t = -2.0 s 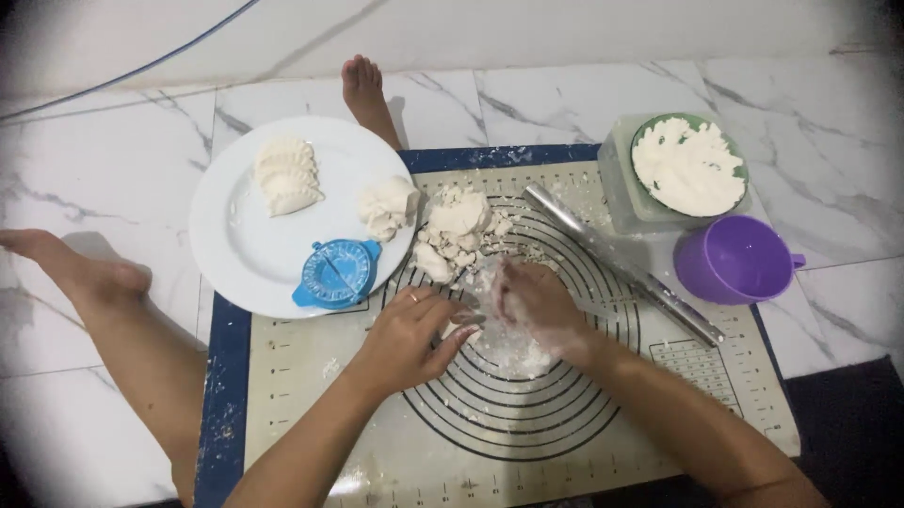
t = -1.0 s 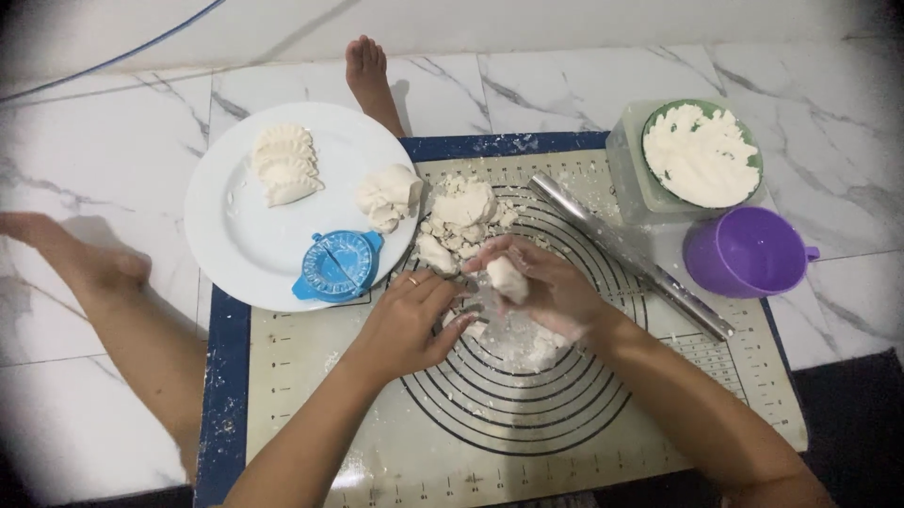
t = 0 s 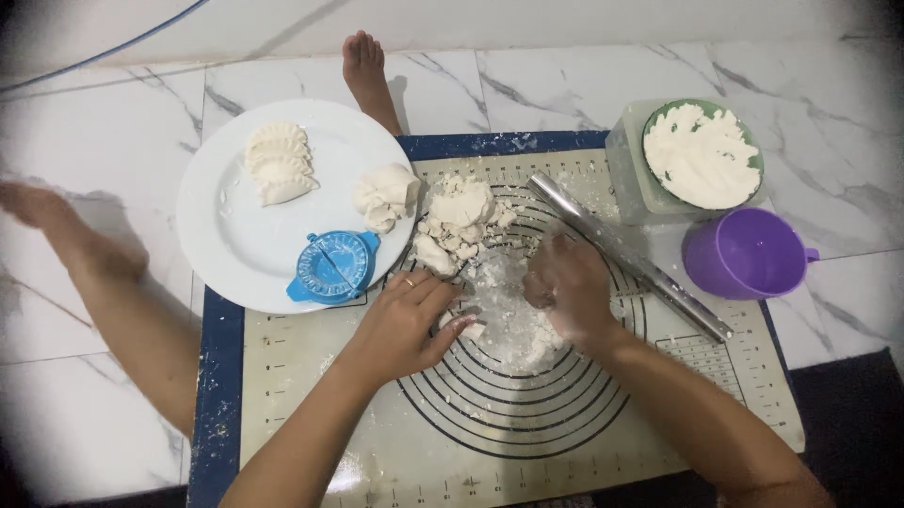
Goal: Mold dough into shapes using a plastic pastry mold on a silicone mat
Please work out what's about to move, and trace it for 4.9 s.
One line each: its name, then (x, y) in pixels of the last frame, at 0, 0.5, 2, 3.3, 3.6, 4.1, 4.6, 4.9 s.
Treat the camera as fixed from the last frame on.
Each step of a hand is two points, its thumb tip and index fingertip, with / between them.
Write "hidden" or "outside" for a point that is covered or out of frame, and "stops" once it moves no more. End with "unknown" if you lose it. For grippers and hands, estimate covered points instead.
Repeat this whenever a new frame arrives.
small piece of white dough: (497, 272) (493, 267) (475, 313) (478, 325) stops
left hand: (472, 319)/(463, 298) (450, 291)/(449, 275) (474, 338)/(467, 287) (466, 324)/(466, 278) (473, 339)/(469, 283) (472, 333)/(471, 279) (473, 328)/(470, 287) (474, 324)/(469, 285)
right hand: (559, 226)/(563, 287) (488, 287)/(488, 240) (489, 329)/(476, 304) (491, 335)/(489, 303) (490, 323)/(485, 316) (486, 322)/(495, 320) (498, 327)/(486, 319) (495, 317)/(485, 315)

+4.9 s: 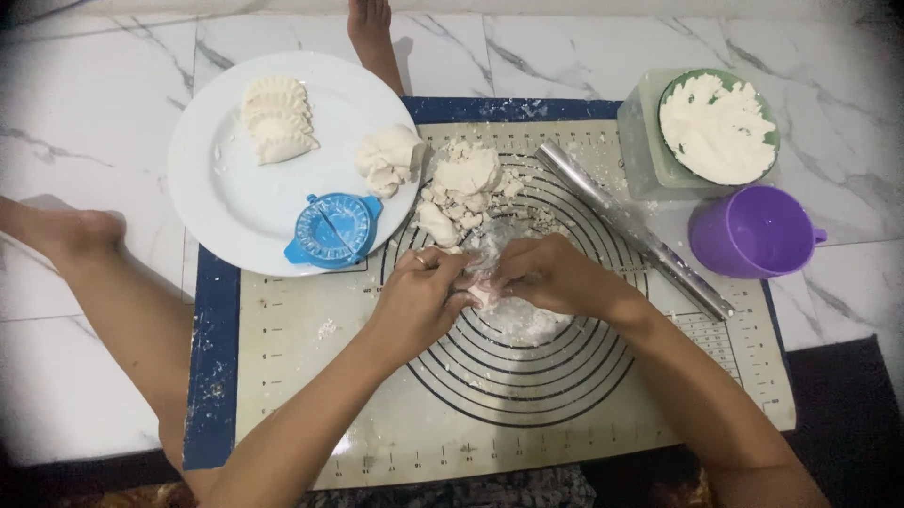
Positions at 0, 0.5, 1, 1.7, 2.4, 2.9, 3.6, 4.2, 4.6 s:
steel rolling pin: (636, 230) (636, 230) (636, 230) (631, 229) (622, 224) (579, 208) (505, 289) (501, 274) (505, 294)
left hand: (479, 298)/(474, 258) (472, 290)/(470, 252) (475, 293)/(468, 243) (438, 265)/(448, 238) (445, 250)/(448, 221) (439, 222)/(446, 219) (412, 272)/(406, 259) (464, 241)/(399, 183) (486, 280)/(422, 215)
right hand: (500, 291)/(490, 289) (499, 285)/(498, 262) (493, 288)/(495, 254) (610, 231)/(636, 206) (621, 229)/(637, 226) (579, 224)/(588, 208) (516, 296)/(514, 276) (511, 255)/(529, 182) (517, 280)/(533, 217)

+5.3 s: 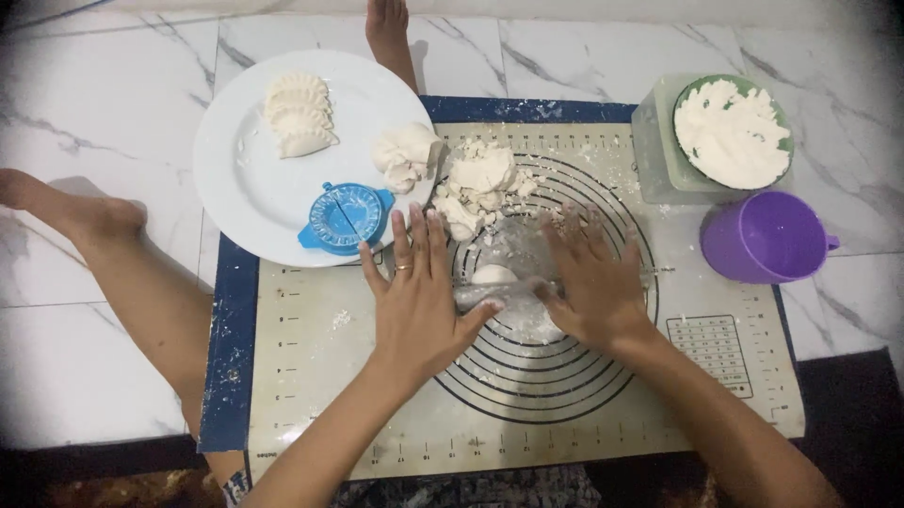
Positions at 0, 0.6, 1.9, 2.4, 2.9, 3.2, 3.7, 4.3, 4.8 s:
steel rolling pin: (514, 291) (512, 284) (513, 287) (512, 268) (515, 273) (513, 270) (513, 258) (515, 273) (516, 293)
left hand: (505, 299)/(436, 218) (499, 288)/(426, 209) (497, 294)/(433, 219) (500, 264)/(436, 188) (499, 265)/(434, 192) (493, 258)/(431, 191) (490, 245)/(431, 176) (505, 276)/(439, 195) (515, 325)/(444, 231)
right hand: (528, 280)/(545, 221) (520, 272)/(537, 208) (533, 268)/(534, 209) (518, 223)/(530, 172) (514, 236)/(526, 179) (511, 235)/(526, 178) (506, 212)/(526, 160) (507, 240)/(530, 171) (516, 289)/(534, 221)

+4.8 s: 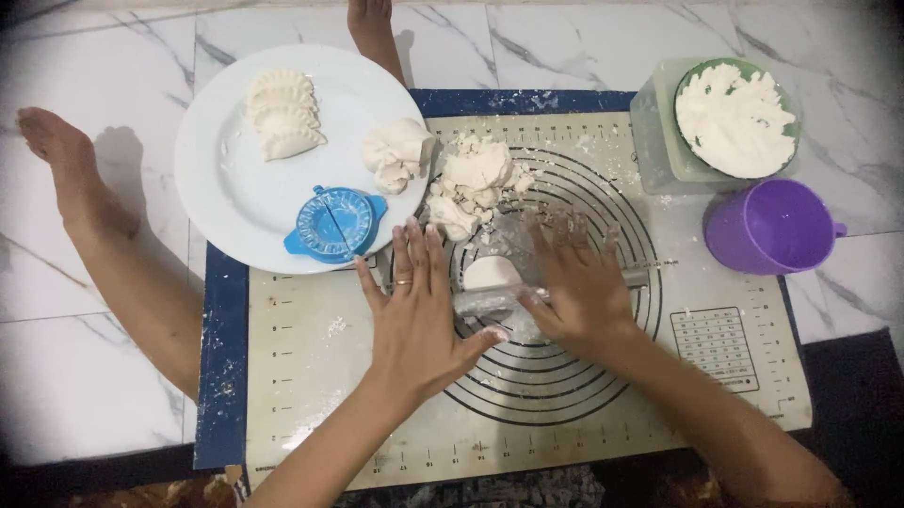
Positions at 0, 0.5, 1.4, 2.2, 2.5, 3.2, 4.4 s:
steel rolling pin: (511, 295) (507, 272) (505, 282) (509, 294) (510, 291) (513, 291) (506, 273)
left hand: (511, 328)/(436, 232) (503, 282)/(436, 195) (502, 290)/(430, 206) (505, 312)/(429, 220) (508, 304)/(430, 218) (512, 306)/(437, 220) (495, 260)/(423, 187)
right hand: (512, 290)/(528, 219) (494, 238)/(518, 173) (492, 268)/(522, 199) (506, 287)/(525, 218) (505, 276)/(523, 211) (506, 275)/(526, 216) (498, 229)/(524, 179)

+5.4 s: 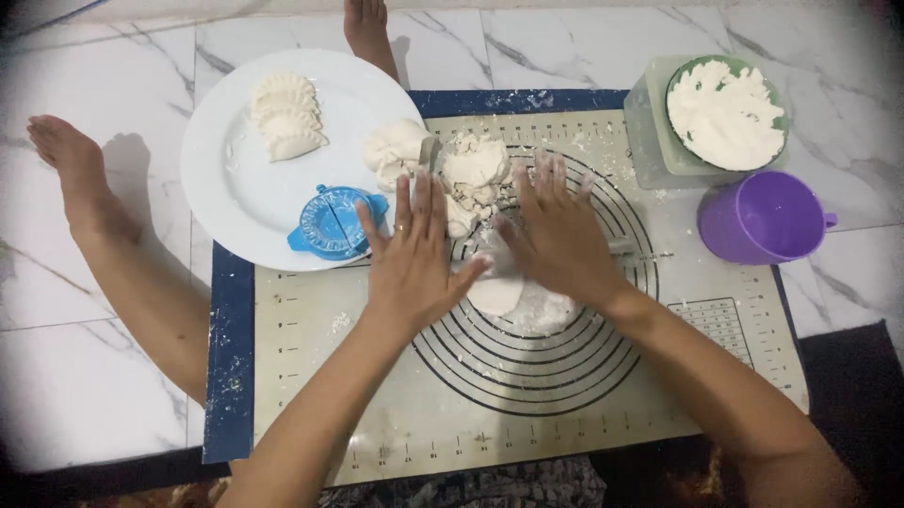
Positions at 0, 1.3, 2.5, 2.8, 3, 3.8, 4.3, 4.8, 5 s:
small piece of white dough: (494, 291) (494, 291) (494, 291) (494, 291) (494, 268) (471, 256) (461, 221) (479, 225) (494, 234)
steel rolling pin: (504, 262) (628, 206) (610, 194) stops
blue plastic pastry mold: (336, 223) (336, 223) (336, 223) (336, 223) (336, 223) (336, 223) (344, 219) (355, 207) (386, 223)
left hand: (489, 254)/(437, 185) (518, 297)/(513, 256) (520, 301)/(484, 220) (520, 316)/(492, 230) (514, 311)/(489, 231) (480, 266)/(472, 258) (370, 211)/(312, 189) (383, 208)/(352, 221) (380, 205)/(392, 198)
right hand: (494, 217)/(518, 167) (627, 229)/(649, 205) (575, 255)/(576, 246) (561, 247)/(561, 241) (552, 259)/(553, 260) (505, 308)/(458, 260) (479, 240)/(460, 221) (502, 205)/(486, 215) (537, 188)/(495, 224)

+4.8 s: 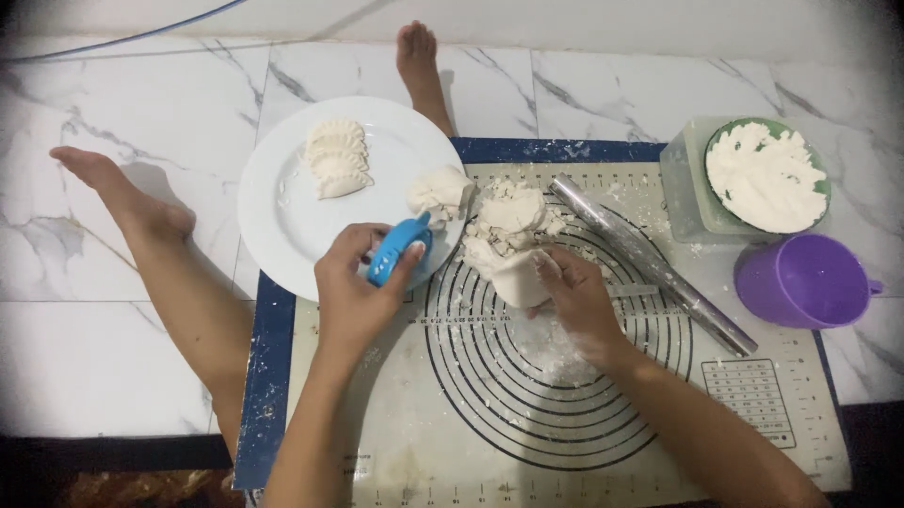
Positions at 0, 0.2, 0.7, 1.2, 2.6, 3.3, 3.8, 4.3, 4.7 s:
small piece of white dough: (517, 277) (533, 289) (570, 241) (506, 293) (509, 301) (497, 279) (505, 284) (522, 287) (525, 287)
blue plastic pastry mold: (398, 248) (429, 270) (490, 284) (490, 279) (499, 280) (489, 266) (496, 270) (503, 278) (507, 289)
left hand: (424, 250)/(393, 260) (424, 252)/(435, 242) (464, 263)/(484, 257) (451, 262)/(482, 250) (491, 283)/(497, 268) (474, 274)/(480, 255) (507, 306)/(488, 256) (476, 282)/(496, 252) (498, 316)/(508, 267)
right hand: (539, 253)/(521, 259) (576, 240)/(529, 270) (602, 246)/(587, 222) (525, 300)/(517, 269) (514, 285)/(515, 255) (507, 296)/(518, 245) (532, 270)/(527, 250) (519, 280)/(529, 246) (517, 281)/(531, 244)

